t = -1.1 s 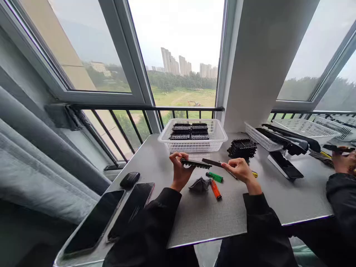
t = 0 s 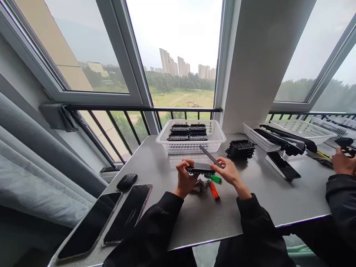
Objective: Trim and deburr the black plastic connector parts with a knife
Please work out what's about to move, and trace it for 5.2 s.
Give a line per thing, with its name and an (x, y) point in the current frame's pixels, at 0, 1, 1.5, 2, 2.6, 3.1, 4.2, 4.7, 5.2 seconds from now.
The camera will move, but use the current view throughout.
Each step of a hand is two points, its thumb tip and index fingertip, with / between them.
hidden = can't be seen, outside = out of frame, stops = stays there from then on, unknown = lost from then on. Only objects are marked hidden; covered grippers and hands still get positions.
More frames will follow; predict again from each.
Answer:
black plastic connector plate: (201, 169) (198, 161) (201, 166) (200, 165) (198, 164) (200, 166) (200, 164) (196, 159) (191, 162)
flat file with yellow-black handle: (220, 165) (228, 154) (222, 170) (225, 170) (227, 170) (225, 171) (220, 165) (223, 163) (242, 179)
left hand: (197, 170)/(189, 169) (197, 164)/(191, 160) (200, 167)/(196, 166) (200, 166)/(196, 165) (197, 167)/(193, 164) (198, 168)/(195, 165) (201, 167)/(192, 158) (190, 158)/(189, 150) (185, 159)/(191, 161)
right hand: (209, 167)/(213, 167) (233, 153)/(229, 166) (213, 166)/(226, 175) unknown

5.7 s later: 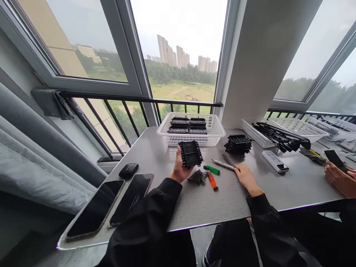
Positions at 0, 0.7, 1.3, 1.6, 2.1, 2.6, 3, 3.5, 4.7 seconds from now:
black plastic connector plate: (191, 154) (190, 154) (188, 153) (193, 154) (197, 158) (189, 154) (193, 156) (197, 158) (197, 158)
dark gray sandpaper piece: (197, 177) (197, 177) (207, 159) (212, 150) (211, 152) (209, 161) (208, 159) (211, 154) (212, 155)
left hand: (179, 146)/(194, 145) (179, 146)/(192, 145) (178, 146)/(191, 144) (185, 148)/(197, 149) (189, 149)/(202, 150) (179, 147)/(192, 145) (184, 148)/(197, 147) (189, 149)/(201, 150) (191, 149)/(202, 150)
right hand: (235, 168)/(233, 170) (229, 169)/(228, 165) (206, 165)/(205, 160) (210, 151)/(210, 149) (208, 154)/(205, 144) (209, 162)/(201, 159) (208, 162)/(199, 155) (210, 157)/(204, 147) (209, 155)/(205, 147)

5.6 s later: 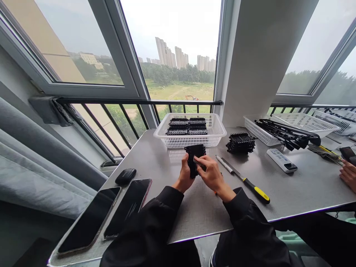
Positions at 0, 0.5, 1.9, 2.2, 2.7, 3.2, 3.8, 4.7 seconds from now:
dark gray sandpaper piece: (201, 165) (207, 159) (201, 171) (203, 172) hidden hidden (196, 160) (197, 163)
right hand: (198, 164)/(192, 157) (205, 158)/(201, 148) (201, 170)/(200, 176) (202, 170)/(198, 175) (200, 174)/(194, 176) (200, 173)/(197, 176) (194, 158)/(189, 151) (194, 161)/(189, 154)

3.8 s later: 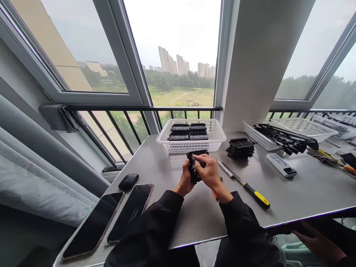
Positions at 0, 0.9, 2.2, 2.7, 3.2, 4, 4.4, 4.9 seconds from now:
dark gray sandpaper piece: (197, 165) (198, 167) (196, 178) (203, 165) (194, 186) (194, 189) (212, 174) (216, 168)
right hand: (195, 163)/(190, 156) (195, 165)/(190, 159) (193, 175)/(186, 174) (199, 163)/(194, 155) (193, 185)/(186, 187) (192, 187)/(183, 185) (209, 170)/(206, 164) (211, 165)/(208, 159)

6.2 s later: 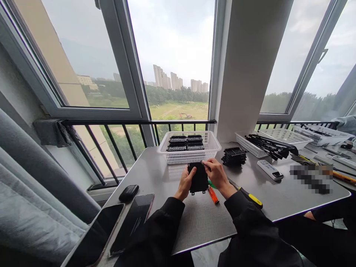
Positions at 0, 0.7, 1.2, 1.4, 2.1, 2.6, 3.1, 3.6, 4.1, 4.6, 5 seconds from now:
black plastic connector plate: (198, 177) (196, 176) (193, 174) (196, 176) (193, 172) (194, 171) (187, 162) (197, 165) (200, 175) (198, 174) (193, 172)
dark gray sandpaper piece: (208, 168) (210, 166) (203, 192) (208, 171) (204, 181) (194, 180) (208, 170) (214, 169) (215, 168) (212, 171) (208, 175)
left hand: (196, 167)/(196, 164) (194, 166)/(194, 163) (187, 164)/(189, 164) (190, 164)/(193, 164) (180, 162)/(192, 161) (180, 162)/(192, 162) (186, 164)/(182, 160) (196, 171)/(191, 160) (202, 174)/(199, 168) (203, 173)/(199, 166) (198, 170)/(193, 164)
right hand: (205, 166)/(199, 163) (207, 165)/(201, 161) (200, 189)/(193, 191) (204, 172)/(198, 167) (199, 182)/(193, 179) (192, 180)/(185, 180) (206, 168)/(205, 163) (213, 167)/(214, 163) (213, 166)/(211, 161) (210, 169)/(206, 162) (204, 175)/(199, 168)

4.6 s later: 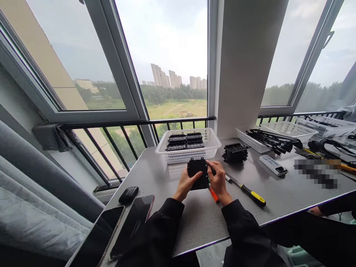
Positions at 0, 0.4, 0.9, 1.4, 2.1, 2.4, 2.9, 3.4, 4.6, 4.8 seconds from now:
black plastic connector plate: (198, 174) (192, 171) (187, 170) (186, 167) (200, 162) (194, 161) (195, 162) (198, 162) (204, 165) (201, 164)
dark gray sandpaper piece: (212, 170) (208, 174) (205, 179) (197, 194) stops
white pen-shaped craft knife: (228, 178) (228, 178) (228, 178) (228, 178) (228, 178) (220, 172) (218, 167) (222, 162) (215, 169) (219, 169)
left hand: (202, 172)/(198, 165) (197, 170)/(192, 163) (191, 166)/(187, 162) (189, 169)/(185, 172) (195, 168)/(196, 165) (192, 167)/(190, 164) (192, 167)/(191, 164) (195, 168)/(194, 165) (200, 172)/(198, 167) (198, 170)/(197, 166)
right hand: (210, 167)/(206, 161) (204, 174)/(198, 167) (203, 178)/(196, 176) (198, 177)/(193, 183) (209, 168)/(207, 166) (224, 172)/(223, 170) (220, 170)/(220, 169) (221, 164)/(221, 156) (206, 172)/(206, 177) (208, 169)/(207, 171)

